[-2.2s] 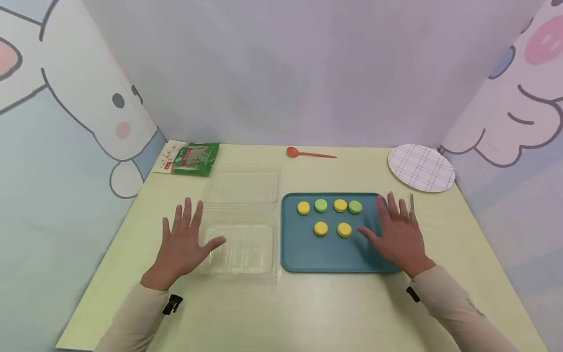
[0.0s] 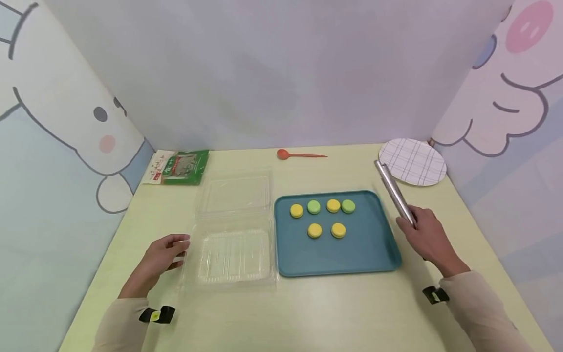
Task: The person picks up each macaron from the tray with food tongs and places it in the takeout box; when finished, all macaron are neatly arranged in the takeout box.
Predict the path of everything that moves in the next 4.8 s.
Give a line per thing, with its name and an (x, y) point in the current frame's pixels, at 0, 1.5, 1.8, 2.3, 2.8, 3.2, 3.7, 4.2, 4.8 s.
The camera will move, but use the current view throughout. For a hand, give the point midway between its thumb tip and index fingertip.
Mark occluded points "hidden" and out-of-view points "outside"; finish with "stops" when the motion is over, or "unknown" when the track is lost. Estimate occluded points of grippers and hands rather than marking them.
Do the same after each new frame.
metal food tongs: (398, 198) (381, 217) (382, 216) (369, 208) (339, 209) (307, 212) (292, 217) (282, 221) (276, 220)
green macaron: (347, 206) (347, 206) (349, 205) (338, 201) (302, 206) (269, 213) (259, 223) (255, 228) (252, 229)
right hand: (404, 222) (404, 234) (405, 234) (395, 228) (359, 225) (326, 224) (311, 227) (299, 220) (290, 219)

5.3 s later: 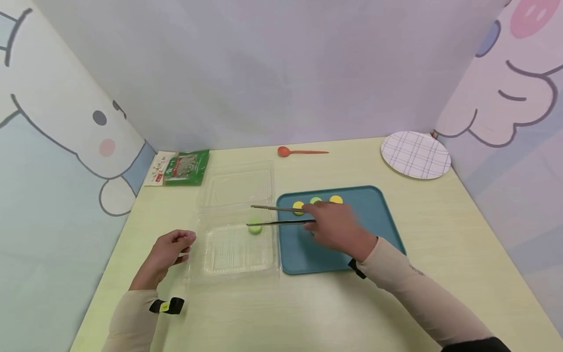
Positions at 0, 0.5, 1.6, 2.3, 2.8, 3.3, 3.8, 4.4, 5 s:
metal food tongs: (290, 215) (324, 218) (368, 218) (369, 217) (367, 217) (368, 218) (369, 217) (351, 211) (307, 234)
yellow macaron: (336, 200) (336, 200) (336, 200) (336, 200) (336, 200) (335, 203) (337, 202) (313, 199) (267, 236)
right hand: (304, 223) (340, 228) (388, 230) (391, 230) (389, 228) (388, 228) (389, 226) (368, 221) (326, 239)

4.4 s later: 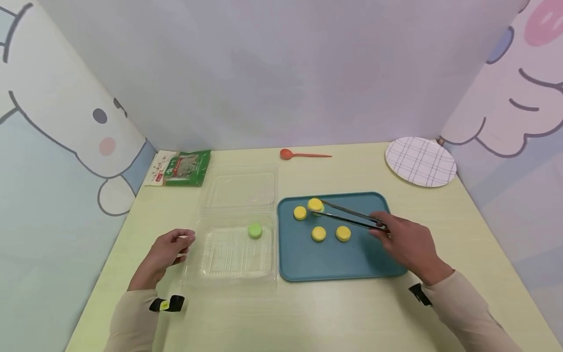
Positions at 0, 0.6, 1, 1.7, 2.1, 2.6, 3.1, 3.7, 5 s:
metal food tongs: (354, 218) (308, 242) (302, 251) (285, 252) (276, 254) (278, 253) (287, 248) (294, 244) (339, 222)
yellow macaron: (315, 205) (267, 242) (262, 255) (254, 261) stops
right hand: (371, 230) (328, 247) (320, 253) (305, 254) (299, 252) (299, 251) (301, 253) (310, 251) (357, 233)

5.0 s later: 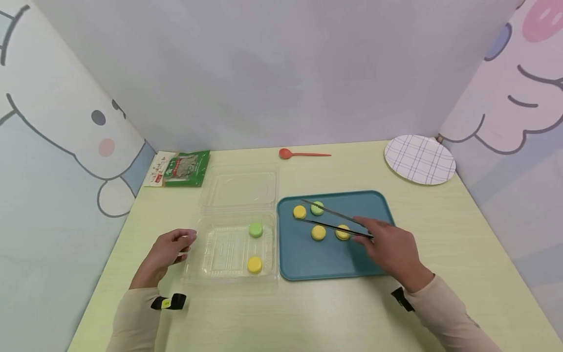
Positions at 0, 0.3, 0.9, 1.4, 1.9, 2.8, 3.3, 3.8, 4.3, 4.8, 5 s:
metal food tongs: (339, 221) (345, 218) (350, 219) (350, 220) (350, 217) (334, 210) (308, 214) (289, 224) (274, 227) (269, 228) (268, 228)
green macaron: (318, 208) (318, 208) (318, 208) (317, 207) (317, 206) (296, 198) (269, 207) (250, 221) (239, 228) stops
right hand: (356, 232) (360, 230) (369, 230) (369, 229) (369, 227) (350, 219) (324, 224) (302, 232) (286, 233) (280, 231) (278, 232)

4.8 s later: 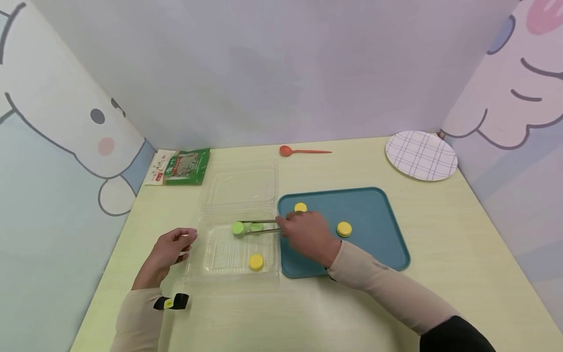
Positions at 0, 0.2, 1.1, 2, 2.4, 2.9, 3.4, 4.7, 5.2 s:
metal food tongs: (270, 226) (269, 226) (272, 226) (297, 230) (307, 232) (328, 229) (339, 232) (369, 236) (374, 239)
right hand: (280, 229) (279, 230) (284, 233) (311, 239) (323, 242) (343, 239) (359, 241) (391, 246) (393, 252)

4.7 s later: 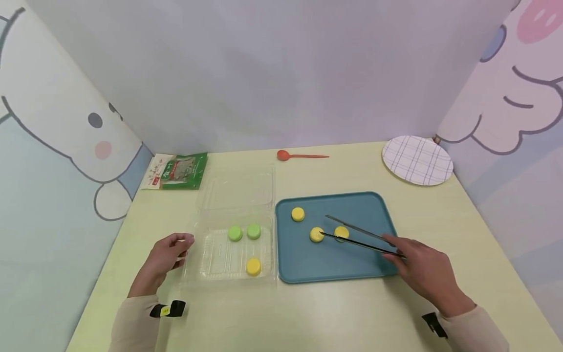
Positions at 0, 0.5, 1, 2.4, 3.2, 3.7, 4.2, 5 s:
metal food tongs: (366, 240) (371, 243) (372, 245) (370, 239) (369, 241) (365, 232) (348, 225) (312, 232)
yellow macaron: (341, 234) (341, 234) (341, 234) (335, 232) (336, 231) (332, 222) (314, 216) (278, 227)
right hand: (388, 250) (391, 255) (393, 257) (392, 251) (391, 251) (387, 244) (368, 237) (331, 242)

